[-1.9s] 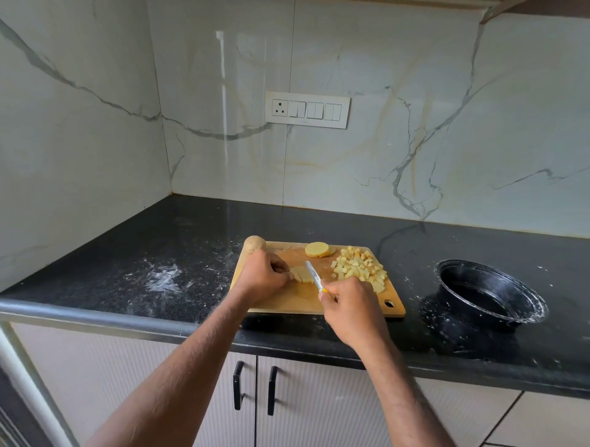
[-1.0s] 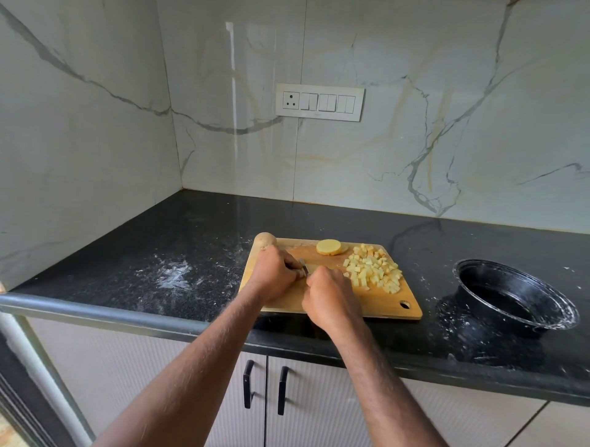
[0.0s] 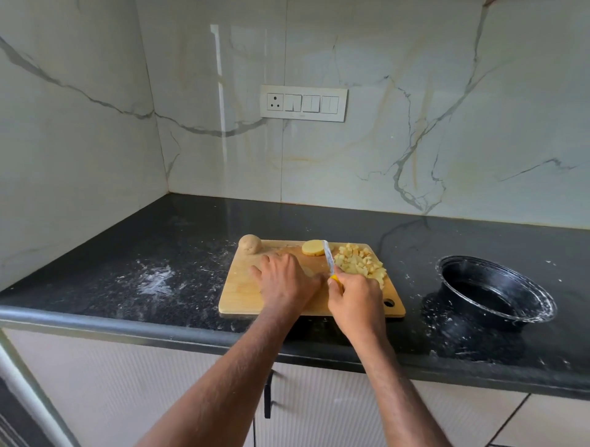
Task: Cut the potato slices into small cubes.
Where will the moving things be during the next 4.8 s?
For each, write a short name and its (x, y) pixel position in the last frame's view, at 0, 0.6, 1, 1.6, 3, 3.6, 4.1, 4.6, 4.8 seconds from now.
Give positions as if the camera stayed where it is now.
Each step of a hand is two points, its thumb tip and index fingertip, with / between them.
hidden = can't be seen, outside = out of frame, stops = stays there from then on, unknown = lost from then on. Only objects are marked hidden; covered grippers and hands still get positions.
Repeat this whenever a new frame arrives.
small knife with yellow handle: (331, 263) (327, 264) (326, 269) (314, 282) (333, 284) (301, 275) (308, 290) (306, 274) (297, 276)
left hand: (324, 270)/(289, 268) (307, 285)/(303, 271) (307, 288)/(299, 274) (306, 284)/(296, 269) (304, 282)/(289, 284) (295, 282)/(275, 286) (300, 281)/(288, 282) (291, 284)/(270, 286) (289, 282)/(269, 287)
right hand: (331, 277)/(332, 268) (326, 279)/(330, 266) (327, 284)/(330, 267) (317, 294)/(317, 282) (335, 301)/(335, 301) (303, 284)/(304, 279) (317, 307)/(315, 308) (309, 284)/(310, 286) (301, 284)/(301, 279)

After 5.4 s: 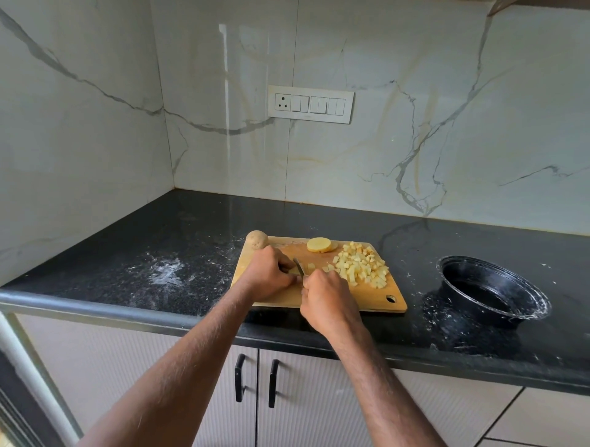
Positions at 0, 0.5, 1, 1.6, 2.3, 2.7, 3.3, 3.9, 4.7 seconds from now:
small knife with yellow handle: (301, 271) (322, 281) (304, 274) (316, 273) (296, 270) (296, 271) (320, 281) (302, 269) (322, 269)
left hand: (296, 275)/(285, 279) (299, 276)/(295, 278) (294, 277)/(279, 281) (299, 276)/(293, 273) (290, 276)/(291, 277) (285, 276)/(289, 279) (294, 275)/(292, 271) (287, 273)/(288, 269) (277, 257)/(279, 265)
right hand: (303, 287)/(305, 281) (327, 293)/(325, 288) (309, 281)/(308, 276) (318, 285)/(317, 280) (300, 288)/(299, 281) (296, 285)/(297, 278) (325, 292)/(322, 286) (308, 279)/(308, 269) (329, 281)/(327, 272)

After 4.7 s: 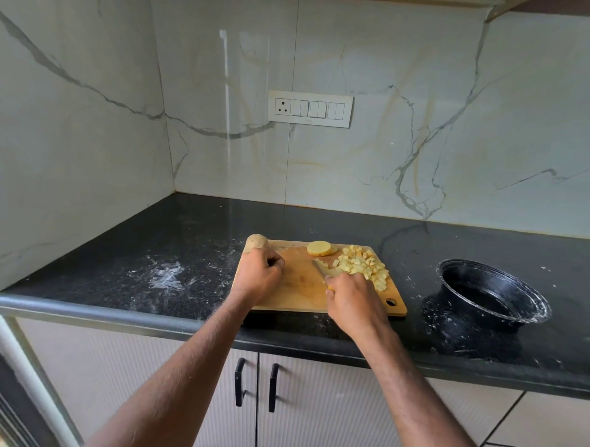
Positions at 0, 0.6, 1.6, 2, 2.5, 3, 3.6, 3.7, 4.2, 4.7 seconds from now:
small knife with yellow handle: (322, 273) (327, 274) (346, 256) (347, 257) (328, 266) (337, 262) (317, 269) (313, 270) (310, 273) (307, 267)
thick round potato slice: (319, 247) (319, 247) (320, 247) (312, 242) (305, 237) (312, 248) (299, 270) stops
left hand: (277, 261)/(279, 269) (279, 263)/(286, 269) (321, 257)/(326, 237) (319, 253)/(313, 234) (312, 249)/(307, 228) (318, 257)/(312, 236) (307, 277)/(292, 272) (307, 277)/(291, 274) (308, 277)/(296, 264) (307, 279)/(297, 266)
right hand: (329, 284)/(327, 276) (333, 282)/(331, 270) (346, 273)/(349, 260) (345, 273)/(348, 260) (338, 276)/(335, 272) (336, 276)/(338, 264) (320, 285)/(322, 269) (316, 285)/(317, 269) (316, 283)/(317, 269) (312, 281)/(313, 274)

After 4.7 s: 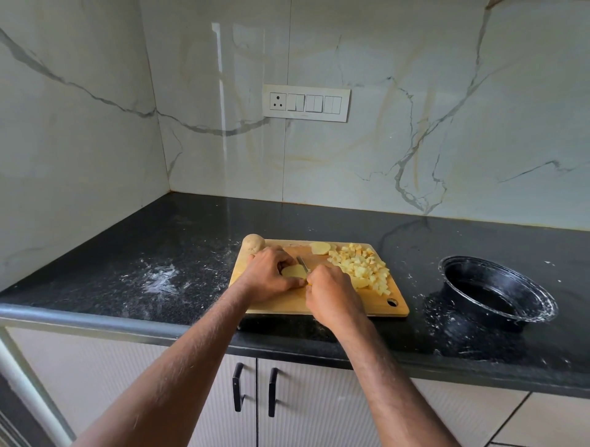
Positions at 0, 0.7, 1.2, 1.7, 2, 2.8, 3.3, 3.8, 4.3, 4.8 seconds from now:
small knife with yellow handle: (305, 268) (322, 282) (306, 275) (303, 270) (309, 280) (303, 277) (298, 271) (302, 281) (314, 288) (333, 289)
thick round potato slice: (294, 272) (296, 272) (294, 272) (293, 272) (294, 272) (294, 272) (291, 271) (293, 270) (296, 268) (312, 272)
left hand: (305, 280)/(295, 267) (306, 282)/(294, 265) (302, 280)/(292, 264) (302, 280)/(293, 264) (304, 281)/(292, 264) (300, 277)/(288, 266) (298, 279)/(284, 278) (296, 275)/(288, 267) (293, 273)/(304, 247) (312, 270)/(311, 262)
right hand: (310, 282)/(311, 275) (333, 292)/(337, 290) (313, 292)/(310, 282) (305, 284)/(305, 278) (316, 293)/(315, 287) (307, 290)/(307, 281) (301, 283)/(302, 277) (309, 298)/(307, 292) (324, 302)/(323, 295) (347, 302)/(342, 284)

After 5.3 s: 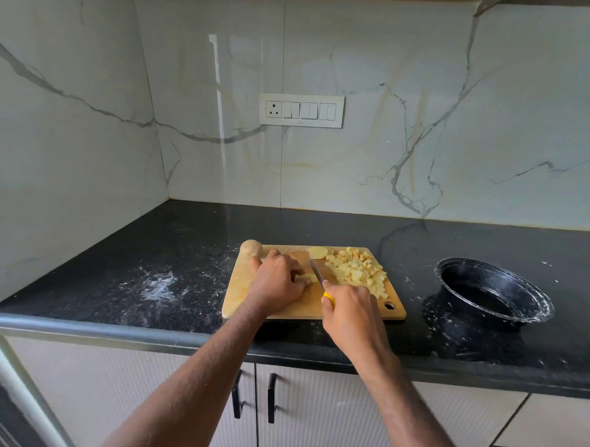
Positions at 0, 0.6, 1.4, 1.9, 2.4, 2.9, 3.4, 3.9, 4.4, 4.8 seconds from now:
small knife with yellow handle: (319, 277) (313, 279) (331, 280) (308, 277) (305, 273) (321, 284) (304, 276) (305, 285) (315, 277) (304, 274)
left hand: (308, 276)/(301, 270) (306, 275)/(301, 270) (306, 277)/(299, 270) (303, 274)/(299, 268) (300, 274)/(301, 272) (302, 275)/(300, 267) (294, 278)/(294, 277) (297, 277)/(296, 277) (299, 278)/(299, 276) (295, 281)/(297, 282)
right hand: (321, 292)/(321, 276) (319, 295)/(316, 287) (337, 293)/(335, 284) (314, 289)/(313, 279) (310, 288)/(308, 280) (328, 298)/(326, 292) (308, 288)/(309, 282) (312, 302)/(311, 304) (320, 292)/(323, 300) (307, 286)/(306, 278)

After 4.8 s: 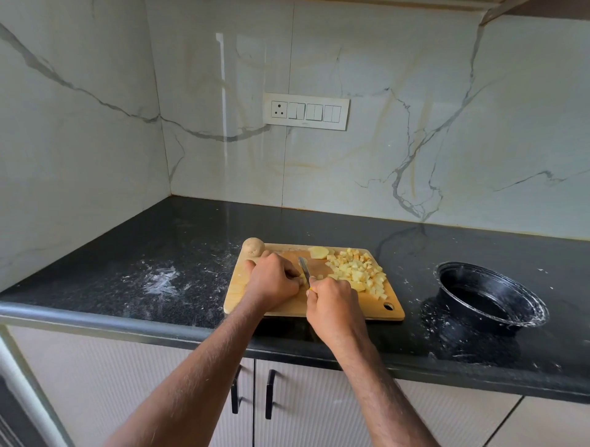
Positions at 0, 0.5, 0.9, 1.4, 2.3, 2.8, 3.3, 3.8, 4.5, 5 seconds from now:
small knife with yellow handle: (306, 273) (302, 274) (304, 276) (318, 294) (322, 276) (312, 271) (302, 274) (303, 272) (318, 280) (315, 284)
thick round potato slice: (300, 279) (297, 277) (300, 277) (303, 275) (282, 265) (298, 274) (296, 275) (295, 274) (295, 275) (303, 279)
left hand: (296, 279)/(298, 280) (294, 278)/(295, 281) (294, 278)/(295, 281) (300, 277)/(298, 278) (293, 273)/(278, 261) (305, 283)/(293, 282) (300, 282)/(289, 281) (296, 279)/(292, 273) (301, 282)/(293, 277) (308, 290)/(296, 277)
right hand: (308, 284)/(308, 276) (307, 287)/(306, 282) (307, 295)/(305, 291) (327, 306)/(328, 311) (325, 290)/(326, 283) (315, 283)/(317, 270) (307, 288)/(307, 281) (304, 285)/(305, 279) (327, 296)/(331, 316) (315, 294)/(317, 290)

